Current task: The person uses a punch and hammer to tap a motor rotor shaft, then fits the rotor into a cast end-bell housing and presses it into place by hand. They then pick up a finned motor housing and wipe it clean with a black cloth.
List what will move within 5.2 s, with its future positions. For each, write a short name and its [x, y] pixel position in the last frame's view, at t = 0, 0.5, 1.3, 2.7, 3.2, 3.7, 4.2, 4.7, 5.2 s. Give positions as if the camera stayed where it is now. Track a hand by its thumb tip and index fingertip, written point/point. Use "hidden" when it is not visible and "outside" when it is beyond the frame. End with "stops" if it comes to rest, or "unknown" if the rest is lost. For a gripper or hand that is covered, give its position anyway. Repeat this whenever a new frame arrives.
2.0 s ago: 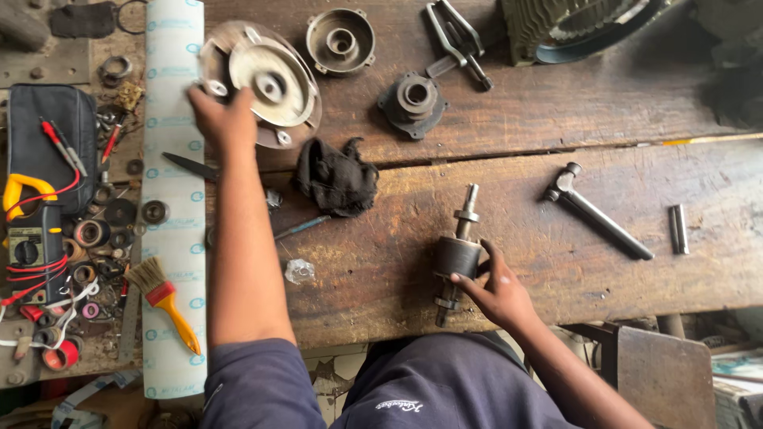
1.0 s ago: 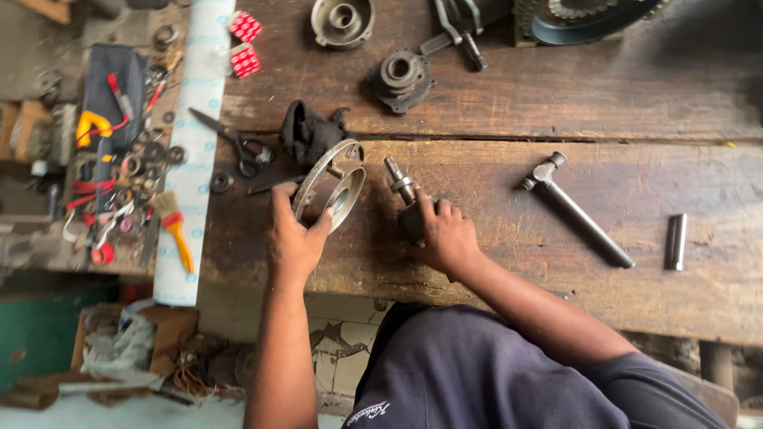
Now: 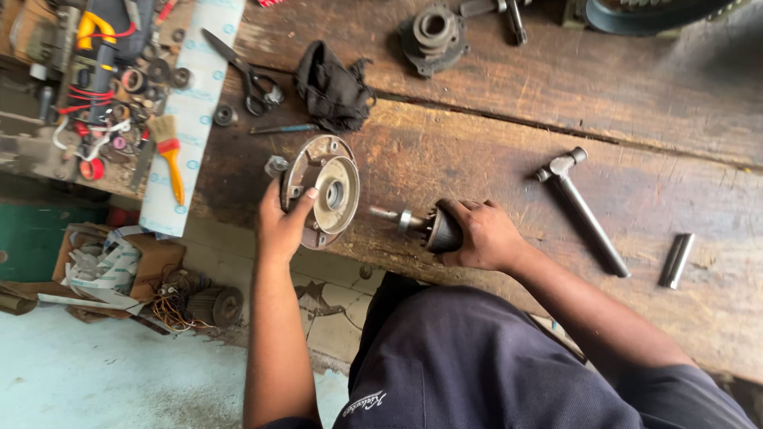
round cast metal end-bell housing: [324, 192] [332, 192] [340, 188] [378, 191] [396, 184] [385, 203] [394, 212] [351, 141] [351, 99]
motor rotor with steel shaft: [445, 229] [414, 221] [392, 213] [358, 183] [379, 177] [369, 198] [383, 208] [395, 200] [395, 188]
left hand: [313, 191]/[302, 171] [316, 193]/[314, 180] [331, 200]/[334, 181] [348, 187]/[347, 176] [391, 187]/[382, 170] [386, 208]/[380, 185] [395, 221]/[386, 202] [273, 105]/[293, 60] [209, 110]/[285, 44]
right hand: [441, 264]/[441, 202] [412, 256]/[416, 192] [389, 246]/[398, 184] [396, 239]/[401, 185] [399, 231]/[403, 176] [395, 240]/[390, 202] [400, 254]/[392, 215] [385, 239]/[378, 164] [386, 222]/[384, 121]

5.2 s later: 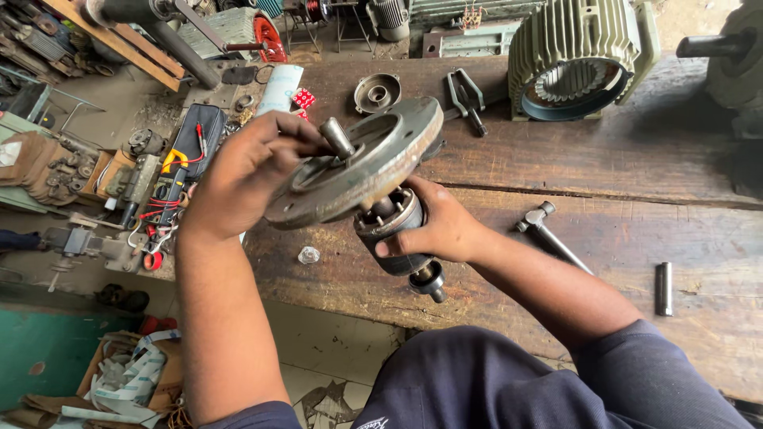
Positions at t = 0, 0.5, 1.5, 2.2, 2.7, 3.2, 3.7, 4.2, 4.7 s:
round cast metal end-bell housing: [355, 163] [363, 196] [332, 186] [344, 177] [362, 196] [413, 271] [434, 290] stops
motor rotor with steel shaft: [392, 229] [404, 241] [387, 237] [391, 229] [400, 238] [401, 271] [427, 292] hidden hidden
left hand: [282, 156]/[317, 135] [366, 207]/[365, 161] [217, 67]/[267, 28] [329, 159]/[341, 112] [298, 175]/[342, 136] [378, 259]/[369, 222] [421, 284]/[382, 247] [430, 295]/[390, 247] [433, 295]/[394, 251]
right hand: [386, 250]/[381, 186] [388, 269]/[382, 213] [376, 267]/[364, 196] [379, 252]/[375, 186] [393, 265]/[381, 207] [442, 305]/[421, 257] [466, 305]/[452, 274] [439, 291]/[456, 212] [445, 287]/[448, 212]

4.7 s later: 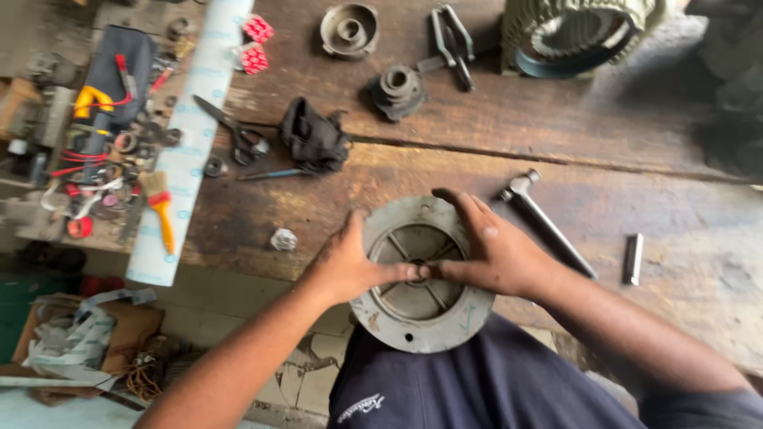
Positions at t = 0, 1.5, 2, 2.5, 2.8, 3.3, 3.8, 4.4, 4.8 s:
round cast metal end-bell housing: [422, 274] [426, 255] [423, 254] [420, 255] [423, 260] [425, 258] [429, 260] [421, 260] [422, 262]
left hand: [417, 275]/[372, 222] [418, 256]/[373, 188] [413, 254]/[370, 190] [411, 252]/[362, 189] [418, 261]/[365, 195] [422, 263]/[362, 187] [424, 268]/[364, 194] [414, 264]/[363, 192] [417, 270]/[369, 193]
right hand: [433, 269]/[438, 184] [457, 249]/[460, 198] [455, 249]/[458, 196] [445, 260]/[459, 183] [440, 254]/[449, 188] [447, 253]/[456, 188] [447, 255]/[451, 189] [442, 257]/[448, 189] [443, 260]/[454, 194]

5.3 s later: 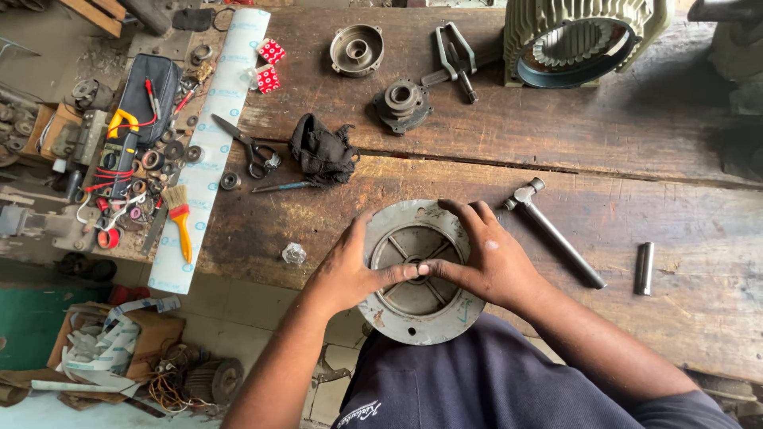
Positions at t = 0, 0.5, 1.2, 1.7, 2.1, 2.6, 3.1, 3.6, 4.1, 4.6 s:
round cast metal end-bell housing: [420, 272] [420, 274] [427, 272] [432, 262] [425, 245] [420, 248] [421, 253] [425, 249] [426, 252] [431, 258]
motor rotor with steel shaft: hidden hidden [421, 269] [427, 258] [414, 242] [406, 245] [405, 250] [418, 244] [422, 248] [426, 257]
left hand: [414, 275]/[374, 207] [407, 270]/[366, 198] [418, 272]/[370, 203] [418, 263]/[368, 200] [434, 265]/[409, 200] [435, 275]/[422, 218] [430, 279]/[420, 220] [404, 256]/[363, 197] [414, 254]/[364, 208] [417, 266]/[370, 210]
right hand: [430, 272]/[448, 199] [433, 266]/[447, 181] [476, 223]/[455, 198] [447, 289]/[423, 251] [433, 276]/[412, 236] [425, 278]/[402, 235] [421, 280]/[400, 237] [421, 267]/[403, 229] [428, 270]/[408, 234] [438, 276]/[417, 241]

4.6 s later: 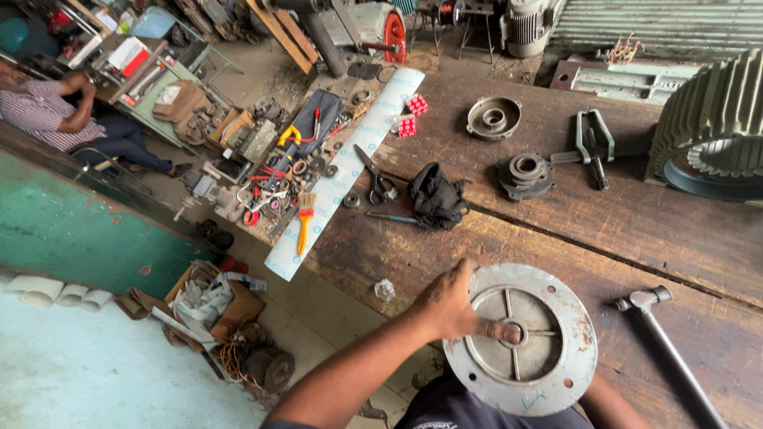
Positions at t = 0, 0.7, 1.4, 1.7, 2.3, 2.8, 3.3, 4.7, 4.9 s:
round cast metal end-bell housing: [520, 337] [511, 337] [493, 337] [498, 327] [510, 323] [520, 326] [527, 317] [479, 274] [471, 271]
motor rotor with steel shaft: [513, 334] [510, 331] hidden hidden [507, 336] [502, 343] [498, 332] [509, 297] [503, 292]
left hand: [508, 339]/[471, 268] [502, 334]/[467, 265] [506, 338]/[468, 261] [511, 338]/[471, 252] [503, 353]/[471, 280] [499, 352]/[474, 261] [514, 376]/[514, 302] [442, 266]/[446, 265] [444, 274]/[444, 266]
right hand: [521, 358]/[507, 314] [539, 362]/[525, 321] [520, 334]/[545, 258] [537, 341]/[556, 256] [586, 314]/[572, 279] [518, 396]/[504, 346] [508, 381]/[493, 329] [492, 333]/[515, 295] [497, 326]/[512, 290]

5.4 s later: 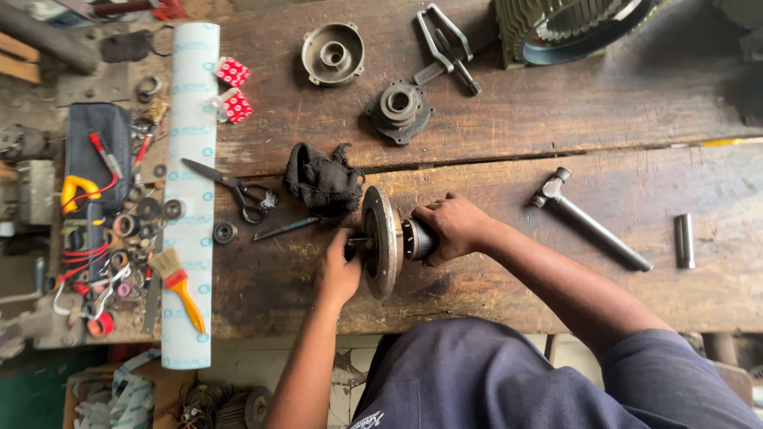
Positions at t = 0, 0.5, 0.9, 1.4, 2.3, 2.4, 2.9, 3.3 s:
round cast metal end-bell housing: [381, 242] [367, 255] [362, 266] [380, 291] [432, 227] [437, 220] [457, 197] [457, 197]
motor rotor with steel shaft: [420, 240] [423, 246] [422, 252] [429, 264] [465, 224] [467, 219] [482, 207] [482, 207]
left hand: [368, 244]/[361, 234] [370, 264]/[366, 252] [375, 271]/[367, 258] [374, 289]/[348, 264] [411, 180]/[409, 175] [413, 179]/[409, 166] [379, 243]/[369, 218] [371, 271]/[381, 245]
right hand: [431, 267]/[417, 221] [453, 274]/[466, 228] [465, 286]/[481, 256] [459, 287]/[464, 250] [454, 235]/[471, 183] [455, 234]/[477, 179] [469, 251]/[488, 206] [471, 261]/[487, 218]

